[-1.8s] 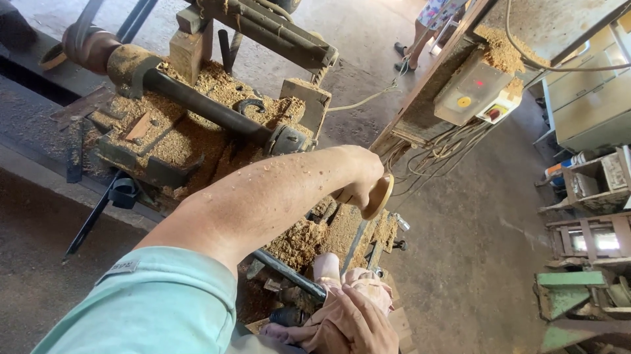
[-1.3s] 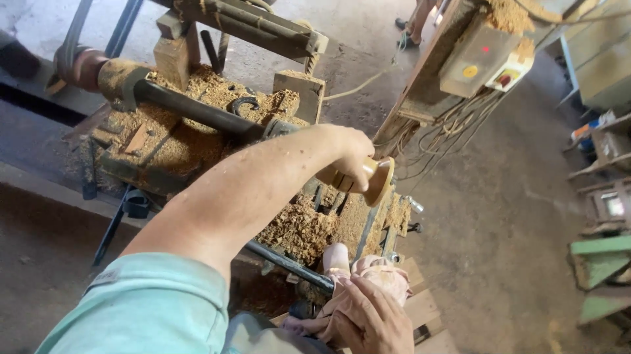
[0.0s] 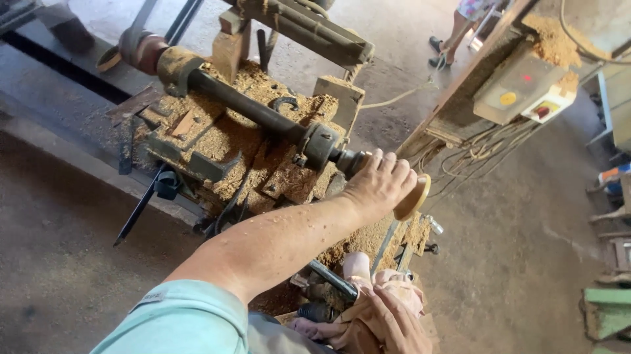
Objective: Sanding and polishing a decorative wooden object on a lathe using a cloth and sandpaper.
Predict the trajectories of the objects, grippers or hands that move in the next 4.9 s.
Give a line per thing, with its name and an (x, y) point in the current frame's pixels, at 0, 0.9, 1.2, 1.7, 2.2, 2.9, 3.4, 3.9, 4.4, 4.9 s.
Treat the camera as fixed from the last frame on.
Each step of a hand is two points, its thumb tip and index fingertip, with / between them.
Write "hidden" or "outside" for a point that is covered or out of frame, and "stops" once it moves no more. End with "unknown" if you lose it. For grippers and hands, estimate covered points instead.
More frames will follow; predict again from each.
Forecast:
turned wooden goblet-shaped piece: (396, 187) (399, 188) (391, 185) (392, 183) (402, 187) (408, 192) (408, 189) (399, 185) (400, 186) (404, 182)
left hand: (382, 193)/(409, 170) (394, 217)/(402, 175) (378, 188)/(406, 174) (379, 263)/(368, 258) (381, 207)/(414, 173) (410, 215)/(412, 187) (399, 215)/(413, 187) (390, 201)/(411, 179) (396, 217)/(405, 177) (424, 216)/(409, 186)

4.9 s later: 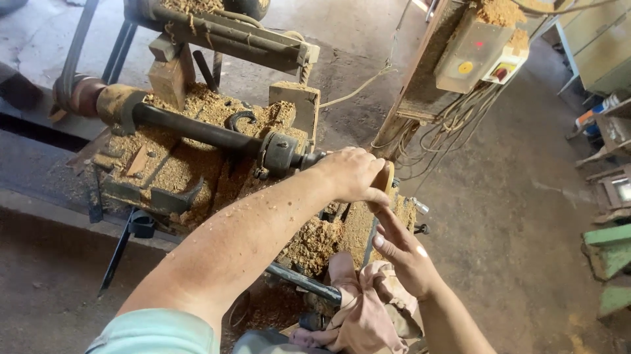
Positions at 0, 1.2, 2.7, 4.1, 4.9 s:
turned wooden goblet-shaped piece: (367, 175) (354, 173) (357, 175) (364, 175) (364, 178)
left hand: (391, 205)/(374, 177) (395, 189)/(387, 168) (404, 215)/(397, 162) (399, 204)/(394, 155) (398, 202)/(389, 172)
right hand: (375, 238)/(375, 197) (381, 203)/(375, 194) (388, 188)/(385, 203) (408, 172)/(392, 178) (373, 222)/(371, 203)

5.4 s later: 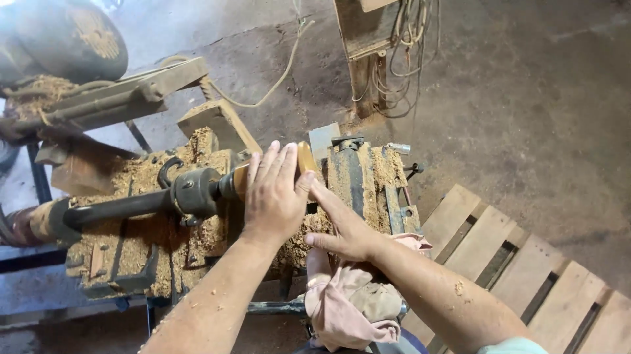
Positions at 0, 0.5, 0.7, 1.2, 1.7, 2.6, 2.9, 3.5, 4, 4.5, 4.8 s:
turned wooden goblet-shaped piece: (278, 176) (280, 176) (280, 177) (277, 175) (273, 173) (263, 176) (262, 177) (263, 182) (269, 180) (272, 185) (273, 187)
left hand: (313, 172)/(294, 148) (311, 161)/(295, 146) (307, 167)/(293, 151) (320, 196)/(292, 158) (316, 188)/(291, 154) (289, 195)/(286, 169) (284, 223)/(281, 191) (275, 210)/(275, 169) (272, 209)/(267, 169) (285, 186)/(278, 182) (284, 187)/(279, 178)
right hand: (292, 238)/(299, 179) (316, 247)/(311, 191) (340, 206)/(328, 191) (305, 168)/(312, 153) (315, 210)/(304, 184) (301, 196)/(284, 191) (307, 187)/(293, 186) (282, 180)/(281, 207) (260, 209)/(245, 203) (302, 235)/(293, 201) (309, 231)/(300, 192)

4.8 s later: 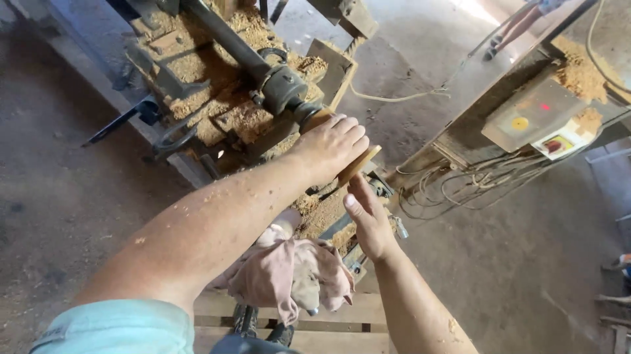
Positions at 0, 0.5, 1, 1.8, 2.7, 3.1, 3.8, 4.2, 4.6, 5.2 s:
pink cloth: (290, 275) (290, 275) (290, 275) (290, 275) (290, 275) (304, 269) (352, 264) (323, 262) (319, 262) (318, 259)
left hand: (354, 153)/(359, 144) (340, 149)/(365, 141) (344, 169)/(381, 131) (379, 186)/(352, 166) (410, 214)/(402, 206) (333, 240)/(321, 227) (461, 211)/(465, 228) (399, 208)/(400, 214) (365, 193)/(374, 197) (365, 180)/(375, 184)
right hand: (344, 193)/(355, 168) (354, 209)/(354, 173) (360, 217)/(363, 171) (369, 212)/(363, 176) (392, 211)/(378, 203) (343, 251)/(324, 239) (453, 232)/(431, 207) (399, 191)/(393, 198) (387, 202)/(373, 180) (367, 187)/(361, 177)

